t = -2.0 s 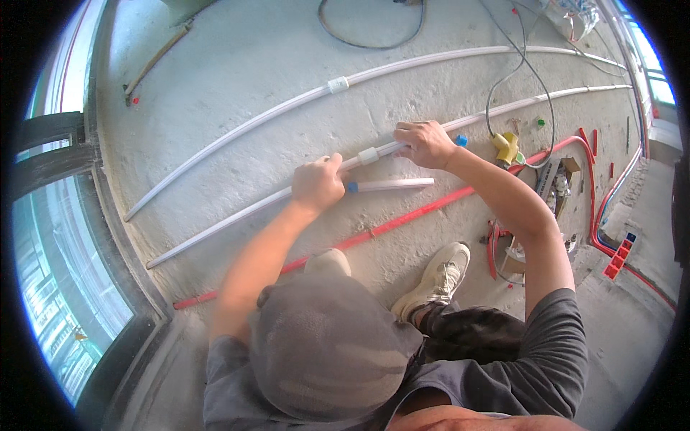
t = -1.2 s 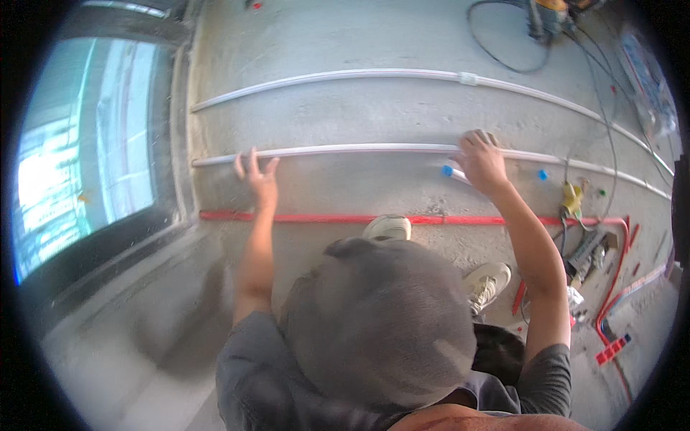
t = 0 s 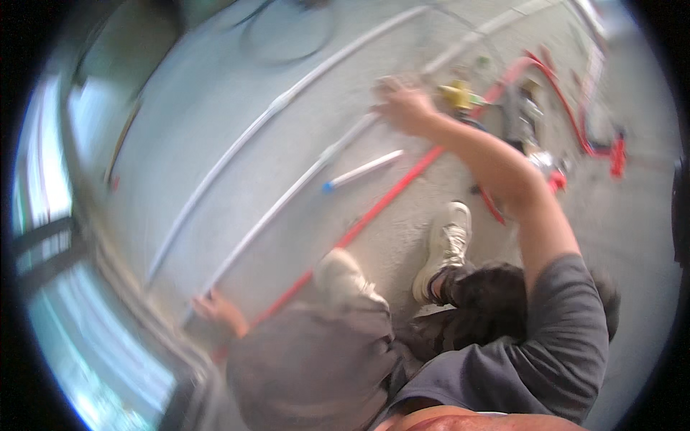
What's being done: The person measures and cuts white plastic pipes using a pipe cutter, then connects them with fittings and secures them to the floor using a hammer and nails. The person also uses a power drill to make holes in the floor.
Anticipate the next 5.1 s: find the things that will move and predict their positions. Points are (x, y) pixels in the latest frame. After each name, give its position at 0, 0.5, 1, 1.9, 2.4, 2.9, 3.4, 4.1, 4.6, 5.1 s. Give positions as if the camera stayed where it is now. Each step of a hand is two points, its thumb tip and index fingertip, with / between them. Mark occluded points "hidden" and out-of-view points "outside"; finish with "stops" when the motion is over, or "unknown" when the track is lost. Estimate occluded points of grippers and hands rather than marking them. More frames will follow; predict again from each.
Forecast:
long white pipe with coupling: (328, 155) (325, 157) (362, 124) (302, 163) (329, 154) stops
crumpled clear plastic bag: (541, 164) (541, 164) (541, 164) (541, 164) (541, 164) (541, 164) (541, 164) (537, 169) (568, 155) (537, 111)
left hand: (210, 287)/(197, 291) (215, 285)/(190, 299) (208, 290)/(192, 306) (201, 278)/(195, 280) (272, 100)/(265, 83) (425, 94)/(415, 82) (434, 121)/(434, 123) (394, 110)/(390, 110) (421, 119)/(417, 115) (417, 114)/(411, 111)
right hand: (380, 114)/(380, 98) (319, 173)/(301, 158) (323, 144)/(297, 135) (458, 208)/(452, 198) (464, 101)/(465, 100) (455, 76)/(457, 75) (432, 133)/(438, 132) (535, 163)/(542, 161) (558, 157)/(558, 155) (520, 107)/(528, 92)

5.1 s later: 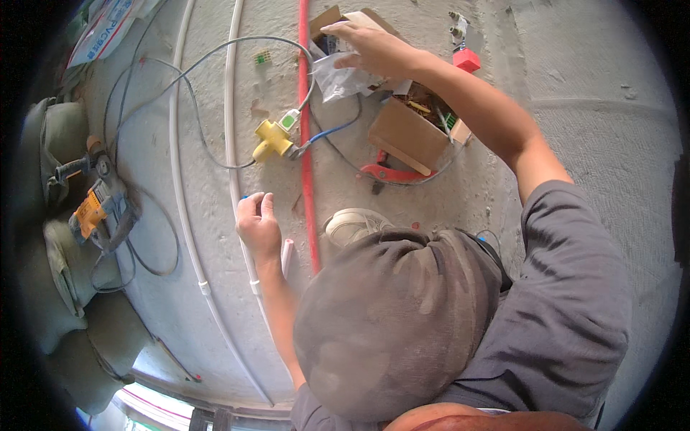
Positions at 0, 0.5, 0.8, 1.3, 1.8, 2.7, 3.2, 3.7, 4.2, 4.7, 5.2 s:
crumpled clear plastic bag: (341, 75) (352, 88) (395, 115) (412, 132) stops
blue pipe clip: hidden hidden hidden hidden hidden (244, 182) (220, 201) (206, 216) (202, 181) (201, 160) (174, 127)
left hand: (267, 195)/(262, 196) (291, 183)/(287, 182) (297, 193)/(292, 192) (291, 195)/(285, 195) (293, 193)/(287, 193) (250, 181)/(240, 178) (214, 200)/(222, 199) (226, 214)/(206, 222) (220, 199)/(203, 197) (221, 294)/(208, 289) (218, 289)/(205, 289)
right hand: (338, 59)/(328, 32) (391, 84)/(370, 69) (421, 100)/(410, 92) (333, 34)/(340, 29) (336, 49)/(346, 40) (262, 185)/(246, 171) (237, 187)/(229, 184) (222, 188)/(228, 185) (215, 184)/(211, 180) (210, 153)/(207, 148) (182, 125)/(179, 115)

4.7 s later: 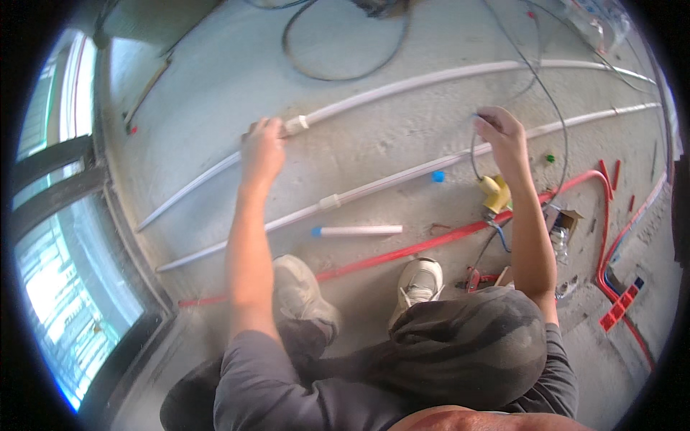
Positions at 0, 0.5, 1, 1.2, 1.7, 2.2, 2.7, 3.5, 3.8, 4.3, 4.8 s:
long white pipe with coupling: (296, 125) (294, 126) (304, 116) (306, 116) (310, 113) (308, 114) (310, 116) (302, 119) (299, 125) stops
blue pipe clip: (477, 117) (495, 71) (483, 65) (481, 64) (472, 62) (469, 63) (470, 64) stops
bag of white pipe fittings: (558, 237) (558, 237) (558, 237) (558, 237) (558, 237) (558, 237) (558, 237) (558, 237) (558, 237) (557, 233) (557, 259)
left hand: (278, 141)/(280, 122) (287, 137)/(282, 120) (306, 121)/(296, 108) (307, 123)/(297, 109) (310, 121)/(301, 107) (311, 121)/(302, 107) (313, 122)/(303, 109) (316, 112)/(296, 96) (419, 165)/(422, 154) (457, 215)/(461, 210) (446, 206)/(447, 203)
right hand: (478, 122)/(477, 114) (490, 76)/(497, 70) (474, 73)/(482, 65) (472, 73)/(481, 62) (470, 69)/(473, 63) (468, 74)/(472, 66) (469, 76)/(474, 62) (560, 239)/(558, 240) (506, 288)/(512, 285) (535, 245)/(551, 218) (545, 266)/(563, 244)

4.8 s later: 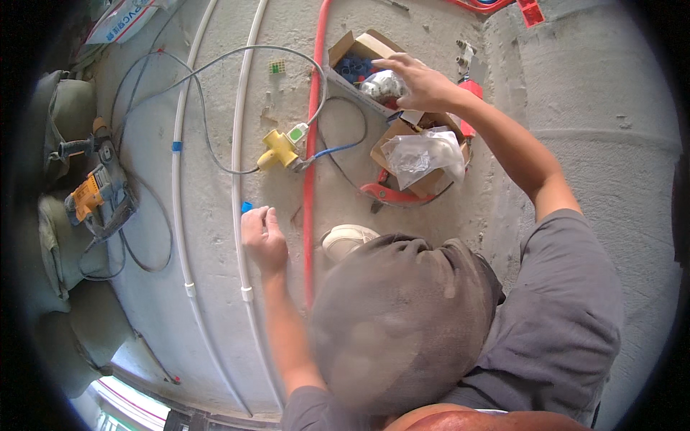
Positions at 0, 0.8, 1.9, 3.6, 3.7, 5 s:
bag of white pipe fittings: (383, 84) (381, 55) (375, 91) stops
left hand: (271, 211)/(268, 210) (278, 210)/(274, 208) (286, 211)/(278, 211) (219, 221)/(222, 212) (217, 222)/(220, 213) (243, 209)/(244, 215)
right hand: (406, 92)/(382, 64) (401, 66)/(393, 53) (379, 70)/(381, 70) (243, 217)/(227, 204) (241, 217)/(224, 204) (249, 181)/(251, 171)

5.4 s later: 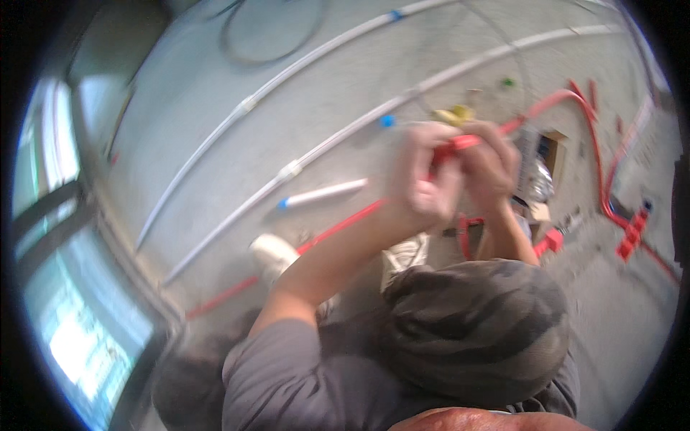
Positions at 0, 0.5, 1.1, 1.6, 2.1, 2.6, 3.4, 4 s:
red pipe clip: (457, 145) (449, 78) (441, 75) stops
left hand: (449, 152)/(451, 132) (395, 115)/(390, 99) (391, 111)/(382, 109) (384, 106)/(379, 106) (379, 107)/(375, 99) (426, 107)/(430, 105) (255, 72)/(253, 62) (209, 60)/(205, 67)
right hand: (463, 149)/(456, 139) (446, 81)/(448, 75) (439, 83)/(437, 75) (435, 83)/(439, 77) (504, 105)/(502, 102) (435, 112)/(443, 113) (402, 227)/(408, 219) (456, 231)/(463, 221)

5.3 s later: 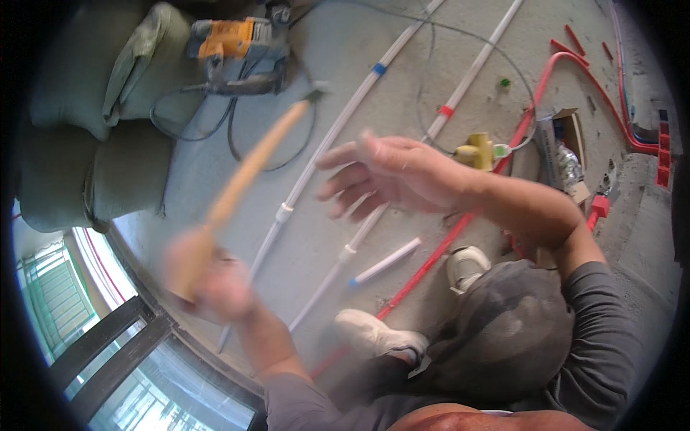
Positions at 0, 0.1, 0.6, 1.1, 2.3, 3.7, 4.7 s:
wooden-handled hammer: (250, 167) (392, 168) (454, 109) (426, 111) (423, 70) (418, 47) (408, 53)
left hand: (215, 254)/(188, 231) (364, 246)/(360, 222) (352, 96)/(333, 75) (372, 77)/(345, 49) (384, 71)/(337, 52) (378, 84)/(375, 84) (384, 82)/(378, 83)
right hand: (358, 142)/(336, 178) (411, 110)/(384, 134) (440, 118)/(441, 117) (416, 124)/(419, 124) (437, 101)/(431, 79) (433, 83)/(434, 65) (432, 83)/(438, 74)

